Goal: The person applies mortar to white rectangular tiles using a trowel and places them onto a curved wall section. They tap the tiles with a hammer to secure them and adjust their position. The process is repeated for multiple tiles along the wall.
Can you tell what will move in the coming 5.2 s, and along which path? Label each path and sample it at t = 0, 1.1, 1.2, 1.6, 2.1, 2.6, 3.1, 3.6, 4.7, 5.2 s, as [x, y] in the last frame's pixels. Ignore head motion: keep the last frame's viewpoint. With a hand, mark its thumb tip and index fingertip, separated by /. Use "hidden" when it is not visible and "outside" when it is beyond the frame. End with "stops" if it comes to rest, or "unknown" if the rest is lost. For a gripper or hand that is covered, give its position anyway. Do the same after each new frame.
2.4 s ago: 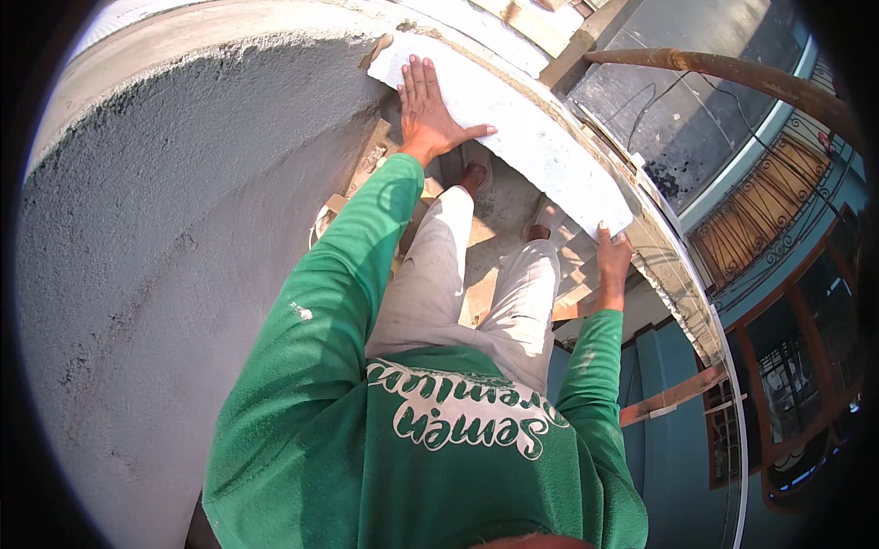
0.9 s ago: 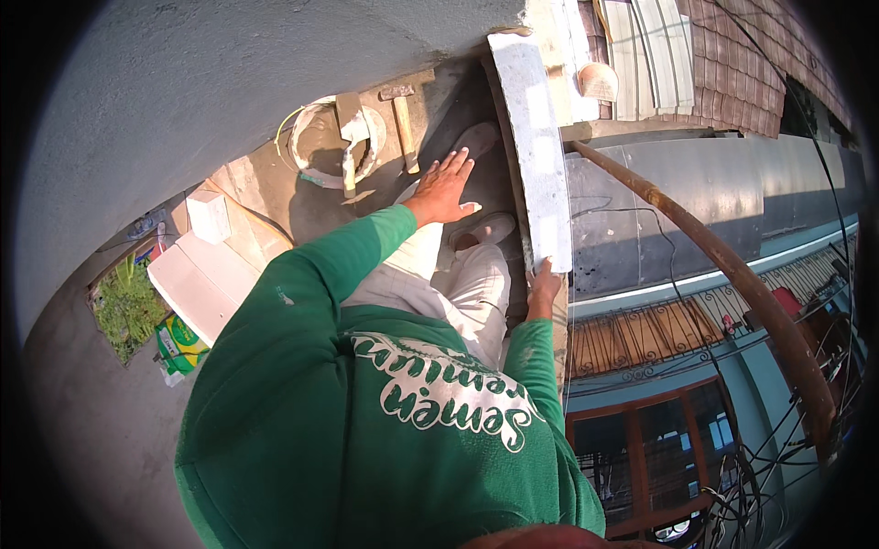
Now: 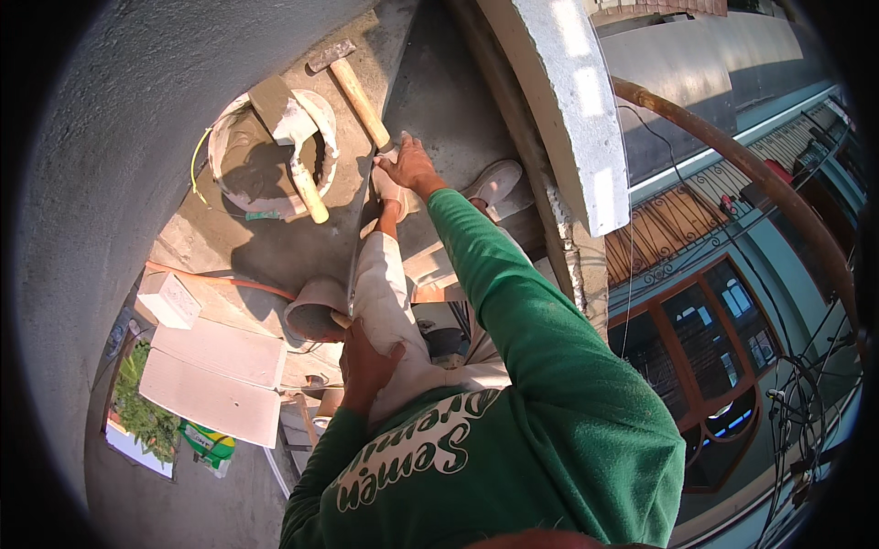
wooden-handled hammer: [352, 89] [598, 274] [635, 281] [694, 270] [685, 258] [682, 254] [686, 248] [697, 247] [625, 267] [619, 266]
left hand: [401, 348]/[358, 319] [533, 152]/[516, 59] [571, 146]/[555, 48] [572, 138]/[556, 35] [556, 131]/[546, 30] [555, 126]/[544, 29] [560, 132]/[549, 30] [572, 140]/[557, 43] stops
right hand: [373, 159]/[406, 135] [492, 260]/[506, 249] [514, 254]/[525, 248] [576, 232]/[570, 226] [584, 219]/[584, 219] [585, 215]/[586, 219] [587, 208]/[586, 216] [585, 219]/[565, 222] [578, 235]/[558, 237] [580, 230]/[559, 231]

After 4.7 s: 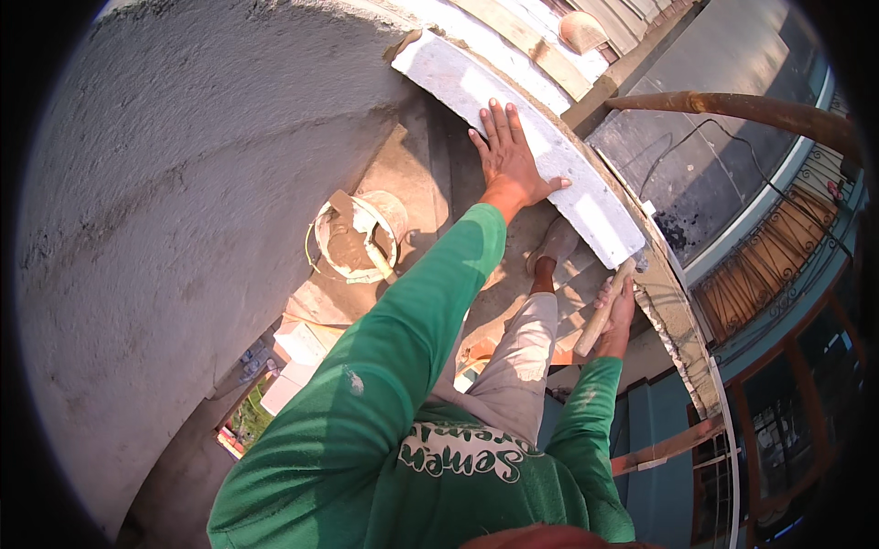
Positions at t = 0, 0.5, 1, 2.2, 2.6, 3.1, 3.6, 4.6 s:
wooden-handled hammer: [614, 291] [613, 291] [622, 291] hidden hidden [617, 349] [603, 256] [566, 286]
left hand: [563, 184]/[505, 107] [565, 184]/[506, 106] [561, 183]/[502, 105] [520, 156]/[476, 100] [404, 310]/[390, 287] [431, 332]/[425, 316] [449, 342]/[441, 323] [480, 373]/[456, 362]
right hand: [632, 273]/[611, 278] [633, 267]/[613, 273] [636, 270]/[616, 276] [538, 400]/[536, 411] [573, 386]/[576, 391] [611, 346]/[628, 345] [604, 268]/[619, 243] [587, 303]/[594, 274]

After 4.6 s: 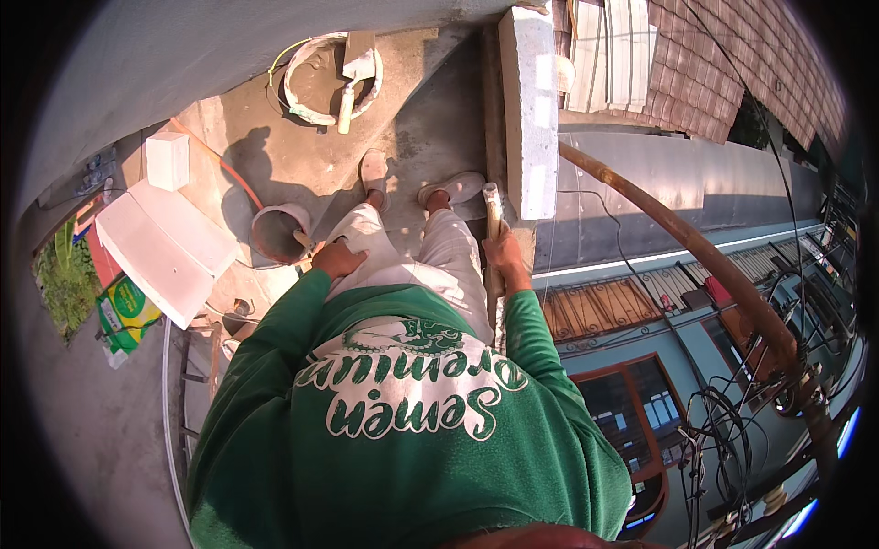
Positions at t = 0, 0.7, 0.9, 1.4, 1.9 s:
wooden-handled hammer: [493, 213] [404, 64] [384, 64] stops
square-bladed mortar trowel: [354, 75] [354, 75] [354, 74] [373, 86] [419, 114]
left hand: [368, 254]/[339, 239] [333, 274]/[319, 263] stops
right hand: [487, 236]/[498, 221] [407, 100]/[414, 92] [352, 94]/[376, 89] [390, 98]/[404, 103] [435, 122]/[453, 129]

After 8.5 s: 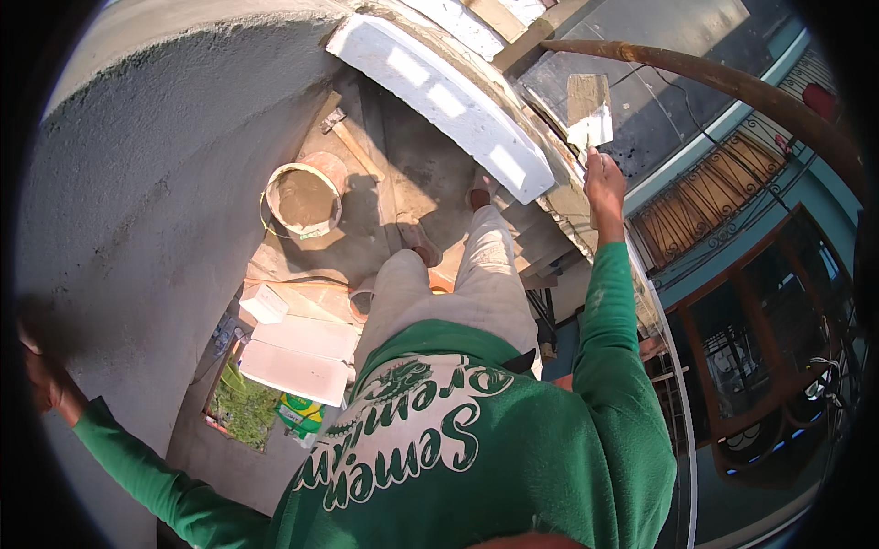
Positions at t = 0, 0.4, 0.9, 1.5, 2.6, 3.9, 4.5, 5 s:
square-bladed mortar trowel: [589, 132] [390, 162] [379, 237] [311, 189] stops
long white rectangular block: [291, 375] [291, 375] [291, 375] [291, 375] [291, 375] [291, 375] [317, 369] [327, 379]
orange and black tape measure: hidden hidden hidden hidden [422, 281] [412, 288] [396, 328] [385, 357]
right hand: [589, 149]/[592, 156] [438, 175]/[451, 171] [429, 217]/[447, 206] [331, 162]/[342, 161] [477, 231]/[489, 224] [541, 264]/[544, 263] [498, 261]/[503, 259] [505, 273]/[510, 264]

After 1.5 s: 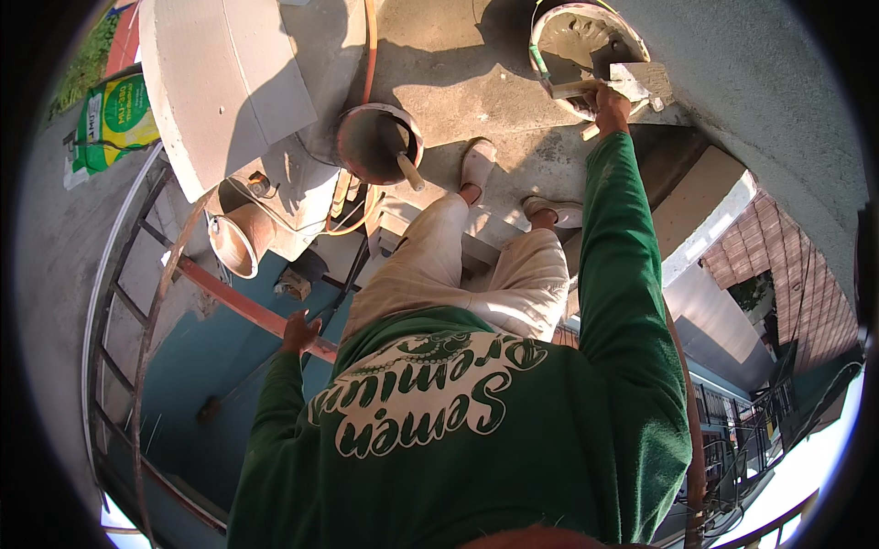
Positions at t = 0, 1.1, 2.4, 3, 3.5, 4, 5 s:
long white rectangular block: [195, 89] [195, 89] [195, 89] [230, 93] [229, 120] [241, 188] [360, 284]
orange and black tape measure: hidden [369, 163] [385, 170] [316, 177] [261, 185] stops
left hand: [320, 319]/[307, 305] [378, 214]/[382, 206] [388, 231]/[383, 207] [229, 119]/[180, 128] [248, 167]/[199, 159] [290, 281]/[239, 265] [305, 309]/[298, 275]
right hand: [598, 79]/[593, 87] [533, 241]/[534, 244] [495, 293]/[491, 292] [507, 271]/[503, 270] [496, 281]/[501, 277] [284, 164]/[207, 162] [419, 292]/[402, 252]

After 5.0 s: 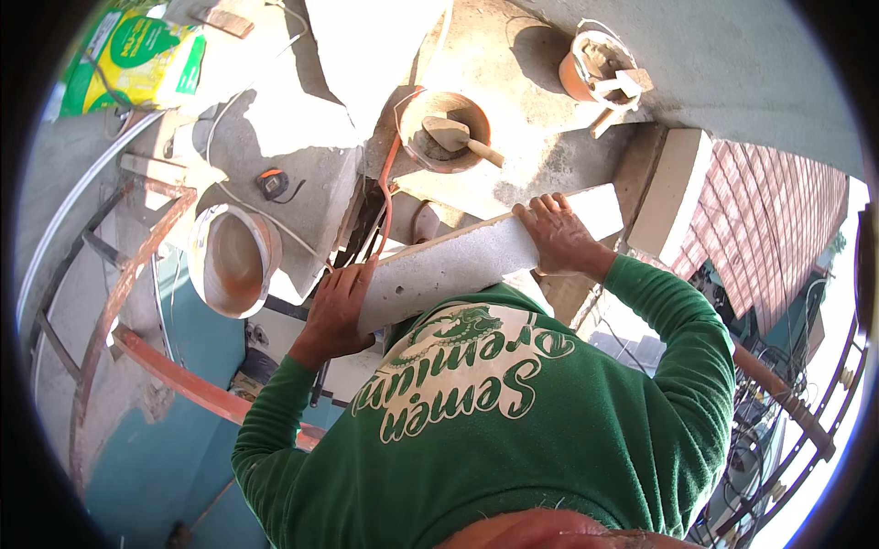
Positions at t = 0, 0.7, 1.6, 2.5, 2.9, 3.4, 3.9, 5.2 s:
long white rectangular block: [474, 257] [508, 307] [556, 329] [577, 311] [580, 305] [577, 304] [573, 302] [557, 286]
left hand: [367, 328]/[375, 256] [545, 241]/[586, 266] [629, 290]/[636, 318] [645, 278]/[650, 296] [646, 276]/[651, 289] [645, 275]/[650, 289] [642, 270]/[648, 288] [637, 249]/[655, 247]
right hand: [537, 258]/[520, 208] [530, 371]/[563, 357] [548, 378]/[578, 383] [585, 357]/[602, 357] [588, 351]/[607, 351] [581, 348]/[603, 350] [581, 346]/[603, 348] [560, 377]/[550, 382]

